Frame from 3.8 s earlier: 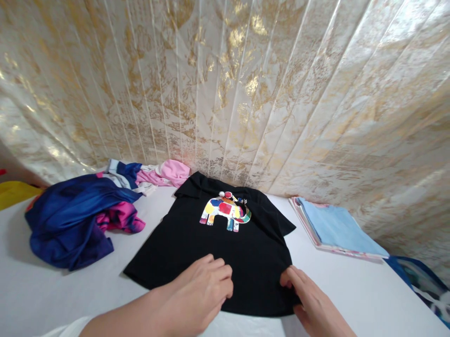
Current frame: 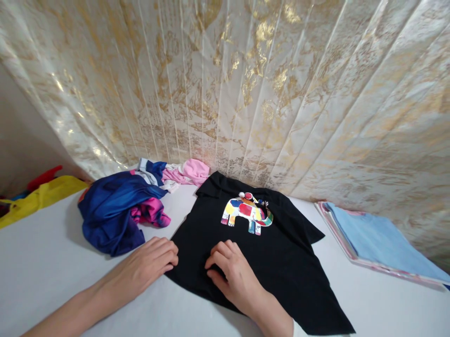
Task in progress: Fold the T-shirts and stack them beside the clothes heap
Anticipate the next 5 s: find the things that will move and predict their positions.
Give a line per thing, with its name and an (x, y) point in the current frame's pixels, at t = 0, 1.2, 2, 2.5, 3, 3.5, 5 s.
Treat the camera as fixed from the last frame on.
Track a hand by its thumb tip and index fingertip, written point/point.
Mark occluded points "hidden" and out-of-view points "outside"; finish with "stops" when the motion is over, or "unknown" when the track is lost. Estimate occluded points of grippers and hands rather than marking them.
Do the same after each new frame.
left hand: (171, 261)/(174, 270) (164, 274)/(183, 277) (222, 312)/(234, 308) (237, 273)/(248, 269) (232, 263)/(246, 245) (222, 250)/(235, 233) unknown
right hand: (212, 271)/(207, 271) (208, 281)/(200, 282) (260, 265)/(244, 247) (270, 266)/(257, 245) (267, 262)/(257, 239) (267, 258)/(261, 236) (214, 277)/(200, 250)

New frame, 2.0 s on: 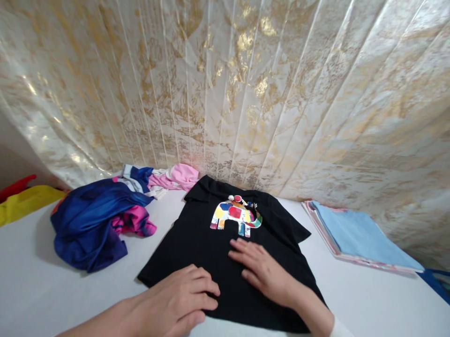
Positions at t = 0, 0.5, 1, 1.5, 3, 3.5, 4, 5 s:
black T-shirt with colorful elephant print: (230, 240) (231, 240) (231, 239) (231, 238) (223, 248) (222, 246) (221, 247) (217, 242)
left hand: (207, 322)/(220, 316) (224, 278)/(235, 274) (220, 268)/(234, 249) (210, 256)/(223, 238) unknown
right hand: (248, 269)/(232, 251) (258, 269)/(245, 247) (255, 264)/(246, 242) (255, 261)/(249, 238) (200, 285)/(186, 258) (179, 254)/(172, 236) (194, 220)/(182, 210) (185, 241)/(180, 220)

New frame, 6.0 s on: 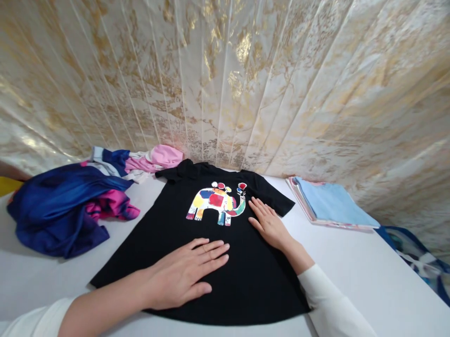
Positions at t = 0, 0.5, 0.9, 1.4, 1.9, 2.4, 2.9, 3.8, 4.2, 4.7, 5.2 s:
black T-shirt with colorful elephant print: (209, 225) (208, 232) (209, 232) (209, 232) (208, 230) (209, 232) (209, 235) (206, 245) (210, 223) stops
left hand: (208, 284)/(232, 259) (208, 310)/(237, 282) (262, 287)/(275, 268) (280, 274)/(288, 265) (287, 293)/(291, 266) (264, 284)/(275, 262) (202, 271)/(219, 247) (207, 204)/(214, 194) (191, 166)/(188, 163) (189, 164)/(191, 163) (188, 164)/(185, 163)
right hand: (249, 217)/(248, 201) (248, 271)/(237, 242) (279, 216)/(274, 218) (274, 198)/(274, 201) (273, 207)/(272, 198) (264, 235)/(259, 219) (247, 263)/(245, 232) (243, 218)/(234, 208) (248, 173)/(250, 172) (255, 172)/(253, 173) (225, 184)/(223, 177)

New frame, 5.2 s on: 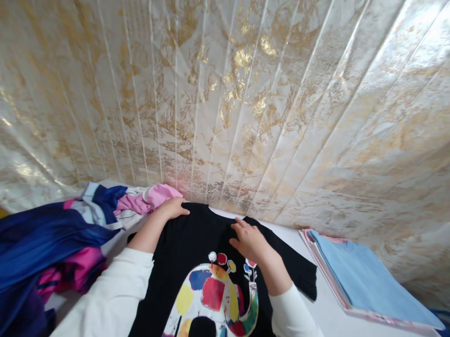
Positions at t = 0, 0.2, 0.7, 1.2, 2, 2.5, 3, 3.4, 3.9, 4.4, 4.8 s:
black T-shirt with colorful elephant print: (209, 302) (208, 302) (207, 303) (208, 302) (211, 306) (210, 305) (211, 302) (207, 302) (208, 299) (207, 300) (206, 312)
left hand: (190, 206)/(187, 204) (190, 208)/(187, 205) (214, 220)/(213, 215) (261, 276)/(261, 250) unknown
right hand: (231, 241)/(229, 228) (185, 267)/(181, 245) (194, 262)/(197, 236) (287, 244)/(285, 245) (243, 246)/(243, 228) (267, 262)/(269, 244) (250, 235)/(251, 225) (248, 235)/(254, 224) (247, 235)/(254, 224) (246, 235)/(254, 224) (245, 246)/(251, 232)

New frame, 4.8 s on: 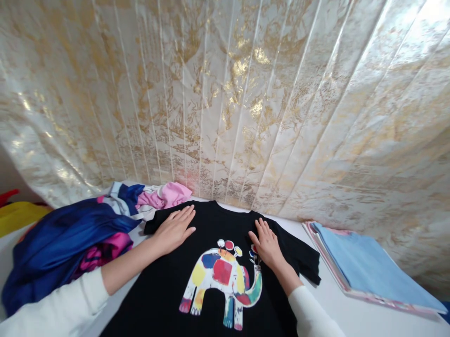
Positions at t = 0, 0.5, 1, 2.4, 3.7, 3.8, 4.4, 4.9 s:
black T-shirt with colorful elephant print: (216, 289) (215, 313) (220, 289) (225, 281) stops
left hand: (195, 230)/(197, 214) (193, 268)/(196, 242) (201, 252)/(203, 232) (146, 286)/(152, 271) (156, 262)/(156, 265) (159, 260)/(158, 259) (165, 260)/(167, 249) (165, 260)/(165, 251)
right hand: (249, 236)/(255, 224) (261, 297)/(265, 267) (262, 278)/(262, 253) (217, 334)/(218, 289) (218, 330)/(217, 288) (217, 330)/(217, 288) outside/(214, 291) outside/(213, 292)

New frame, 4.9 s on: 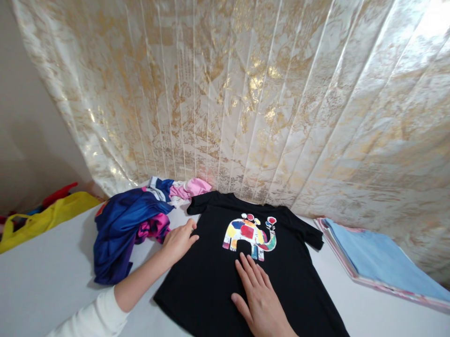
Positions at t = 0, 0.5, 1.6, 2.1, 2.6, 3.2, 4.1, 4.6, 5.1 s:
left hand: (195, 236)/(195, 229) (181, 252)/(189, 239) (183, 292)/(200, 258) (166, 280)/(186, 257) (148, 294)/(168, 287) (150, 290)/(155, 299) (153, 289)/(164, 296) (200, 295)/(211, 259) (210, 266)/(211, 238)
right hand: (232, 293)/(234, 262) (231, 295)/(232, 263) (204, 215)/(201, 215) (202, 232)/(196, 217) (183, 307)/(177, 287) (174, 316)/(174, 312) (203, 290)/(190, 290) (269, 291)/(267, 262) (272, 298)/(271, 266)

